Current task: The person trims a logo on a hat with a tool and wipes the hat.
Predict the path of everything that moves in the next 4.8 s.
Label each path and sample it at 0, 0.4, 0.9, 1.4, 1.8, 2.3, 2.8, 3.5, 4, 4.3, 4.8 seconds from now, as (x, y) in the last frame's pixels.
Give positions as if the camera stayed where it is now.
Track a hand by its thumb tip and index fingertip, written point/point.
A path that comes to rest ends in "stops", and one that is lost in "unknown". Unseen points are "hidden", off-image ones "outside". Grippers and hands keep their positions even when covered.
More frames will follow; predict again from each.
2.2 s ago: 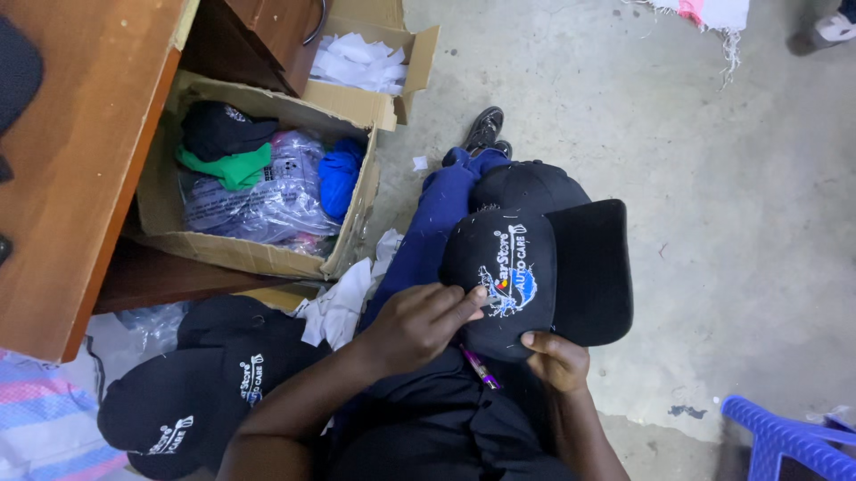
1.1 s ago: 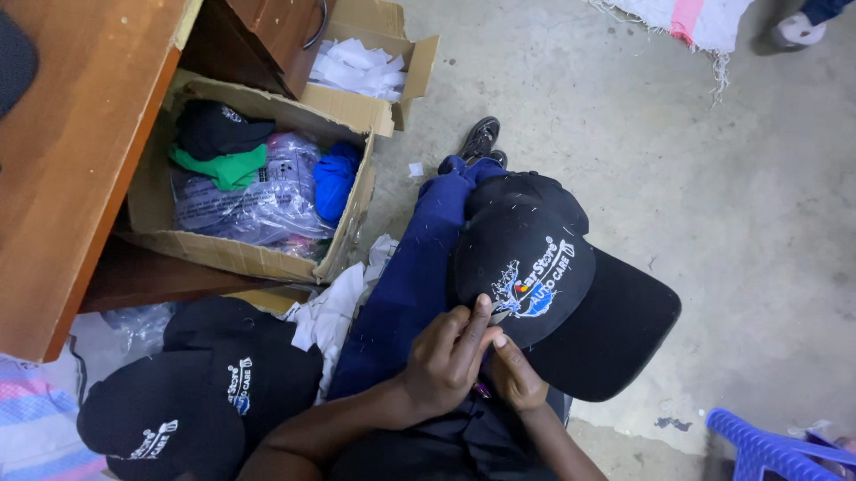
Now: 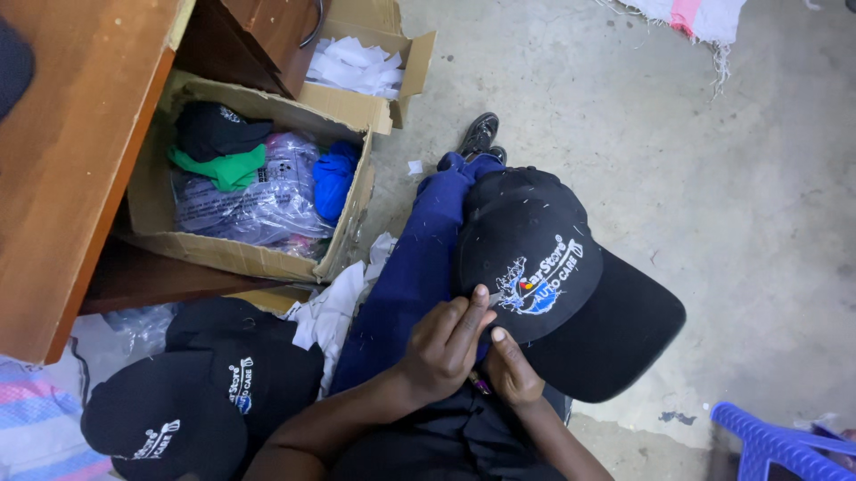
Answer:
right hand: (506, 342)/(484, 316) (511, 341)/(507, 308) (507, 340)/(528, 298) (507, 340)/(497, 307) (511, 342)/(498, 320) (515, 339)/(514, 341) (514, 343)/(499, 323) (513, 339)/(493, 317) (508, 347)/(501, 327) (510, 348)/(493, 326) (511, 346)/(515, 343)

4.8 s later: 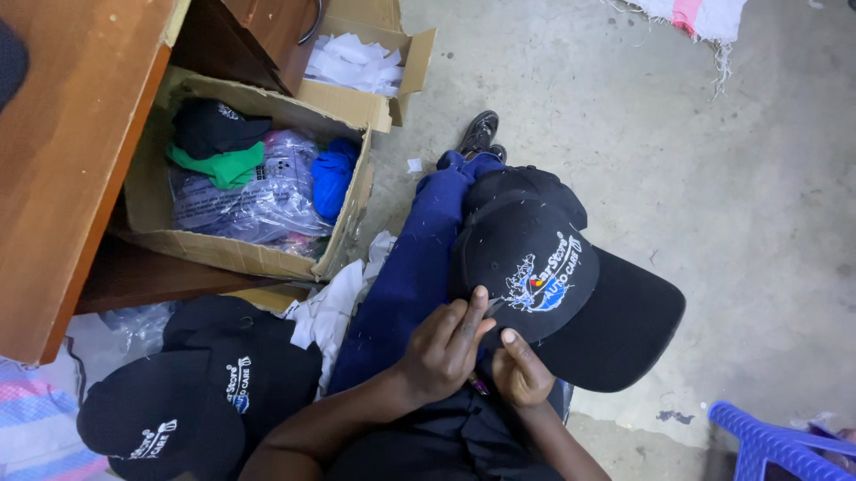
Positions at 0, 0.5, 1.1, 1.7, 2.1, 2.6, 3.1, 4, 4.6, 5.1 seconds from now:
black cap with embroidered logo: (556, 285) (561, 283) (499, 284) (510, 283) (509, 284) stops
small thread snips: (491, 307) (493, 299) (479, 316) stops
left hand: (493, 326)/(483, 299) (491, 318)/(487, 294) (477, 336)/(481, 319) (481, 340)/(486, 322) (483, 338)/(484, 325) (472, 335)/(479, 325) (470, 332)/(474, 320) (476, 343)/(479, 330) (477, 344)/(479, 332) (471, 339)/(484, 324)
right hand: (510, 346)/(514, 343) (508, 346)/(521, 352) (523, 316)/(538, 279) (518, 312)/(539, 280) (517, 311)/(533, 284) (514, 311)/(531, 282) (510, 314)/(526, 293) (511, 316)/(532, 291) (514, 318)/(521, 297) (514, 319)/(523, 295)

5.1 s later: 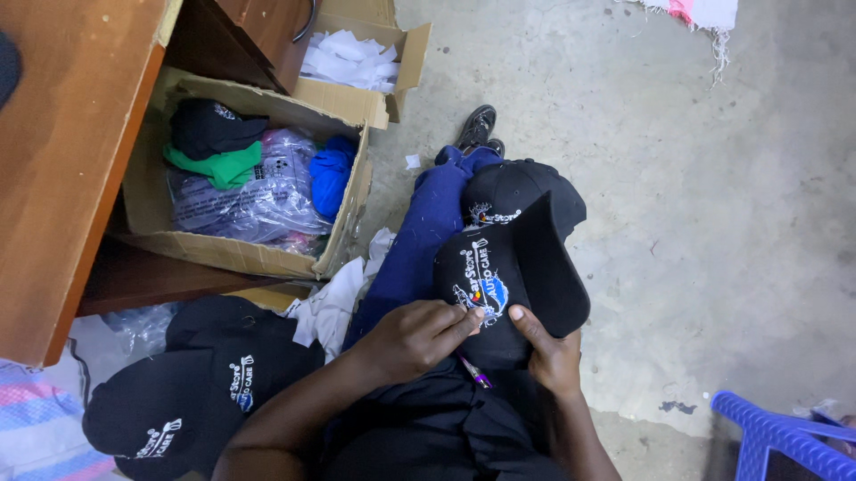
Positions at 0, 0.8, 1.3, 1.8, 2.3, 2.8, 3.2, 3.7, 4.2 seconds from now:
black cap with embroidered logo: (508, 285) (518, 275) (525, 274) (528, 281) (528, 281) (534, 281) (537, 279) stops
small thread snips: (480, 317) (473, 305) (479, 306) (467, 297) (468, 304) (469, 303) (467, 306) (472, 308) (482, 310)
left hand: (473, 334)/(485, 319) (472, 326)/(470, 303) (483, 328)/(477, 306) (469, 318)/(457, 297) (470, 323)/(463, 303) (469, 319)/(462, 301) (468, 328)/(461, 303) (473, 328)/(472, 302) (479, 333)/(483, 311)
right hand: (515, 314)/(523, 289) (526, 315)/(540, 283) (523, 325)/(519, 301) (522, 346)/(498, 303) (523, 342)/(512, 294) (518, 343)/(502, 306) (528, 339)/(500, 312) (524, 345)/(504, 311) (531, 337)/(515, 303)

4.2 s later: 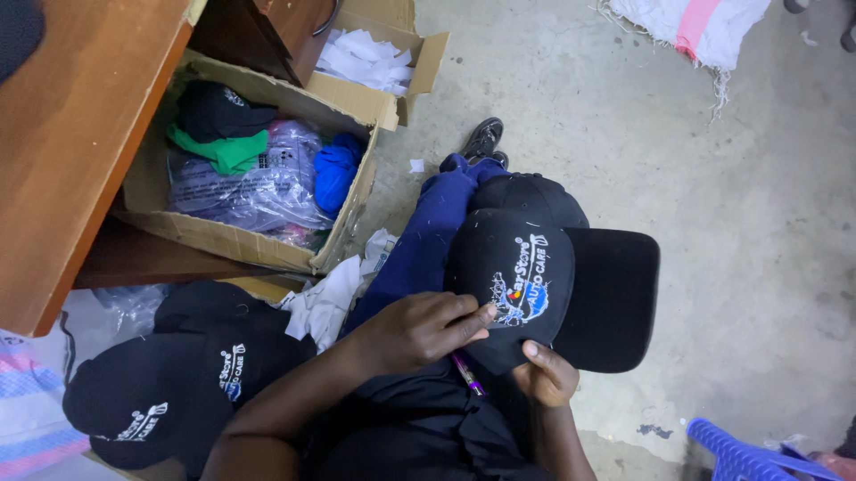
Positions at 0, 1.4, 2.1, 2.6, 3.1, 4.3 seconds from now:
left hand: (487, 338)/(494, 316) (487, 325)/(487, 299) (486, 329)/(487, 302) (489, 333)/(490, 305) (494, 330)/(486, 303) (480, 327)/(474, 299)
right hand: (531, 347)/(516, 312) (520, 358)/(507, 330) (527, 357)/(511, 318) (526, 358)/(494, 348) (518, 352)/(505, 324) (534, 368)/(520, 383)

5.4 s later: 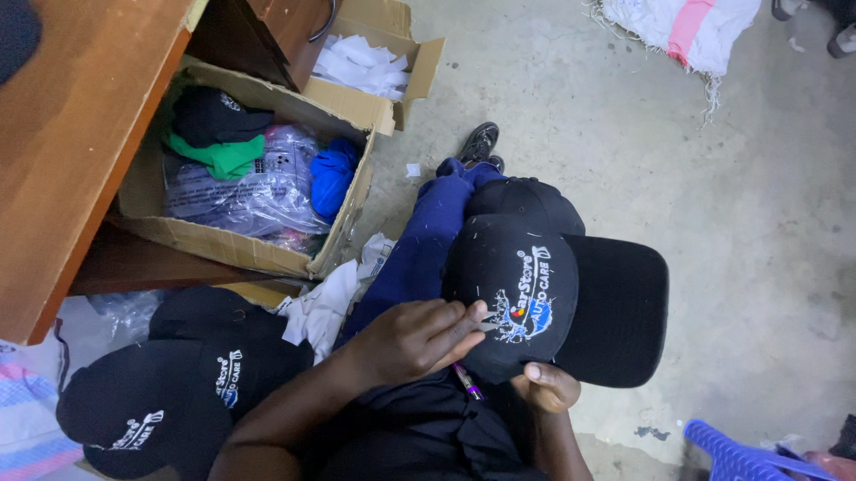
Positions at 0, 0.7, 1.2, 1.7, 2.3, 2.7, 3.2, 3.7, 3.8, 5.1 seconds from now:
black cap with embroidered logo: (547, 301) (537, 298) (532, 303) (534, 303) (537, 302) (541, 302) (540, 302) (535, 305) (535, 303) (528, 295)
small thread snips: (484, 321) (478, 310) (475, 313) (475, 313) (473, 311) (478, 309) (479, 312) (478, 316) (478, 315) (462, 299)
left hand: (481, 339)/(485, 310) (472, 329)/(478, 306) (466, 333)/(473, 308) (470, 332)/(476, 307) (467, 332)/(470, 307) (472, 328)/(477, 306) (472, 331)/(476, 306) (471, 334)/(479, 312) (469, 333)/(479, 314) (467, 328)/(473, 288)
right hand: (531, 373)/(514, 308) (530, 365)/(506, 319) (529, 367)/(502, 322) (526, 368)/(503, 323) (527, 368)/(512, 322) (528, 370)/(499, 339) (529, 369)/(501, 336) (532, 370)/(508, 326) (533, 370)/(503, 327) (525, 355)/(510, 332)

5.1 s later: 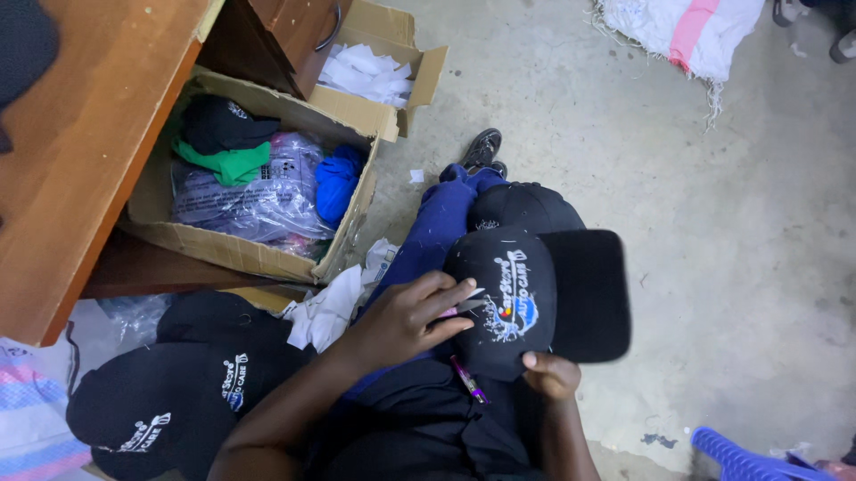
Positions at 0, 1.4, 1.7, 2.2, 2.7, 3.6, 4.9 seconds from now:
small thread snips: (465, 303) (459, 323) (455, 323) (468, 323) (468, 317) (472, 322) (479, 324)
left hand: (470, 332)/(476, 292) (458, 342)/(473, 313) (452, 341)/(468, 316) (464, 340)/(475, 310) (460, 331)/(473, 311) (467, 342)/(474, 311) (475, 341)/(476, 316)
right hand: (528, 361)/(514, 338) (536, 376)/(526, 330) (536, 376)/(531, 331) (537, 371)/(521, 328) (530, 374)/(541, 370) (519, 370)/(510, 335) (524, 372)/(526, 327)

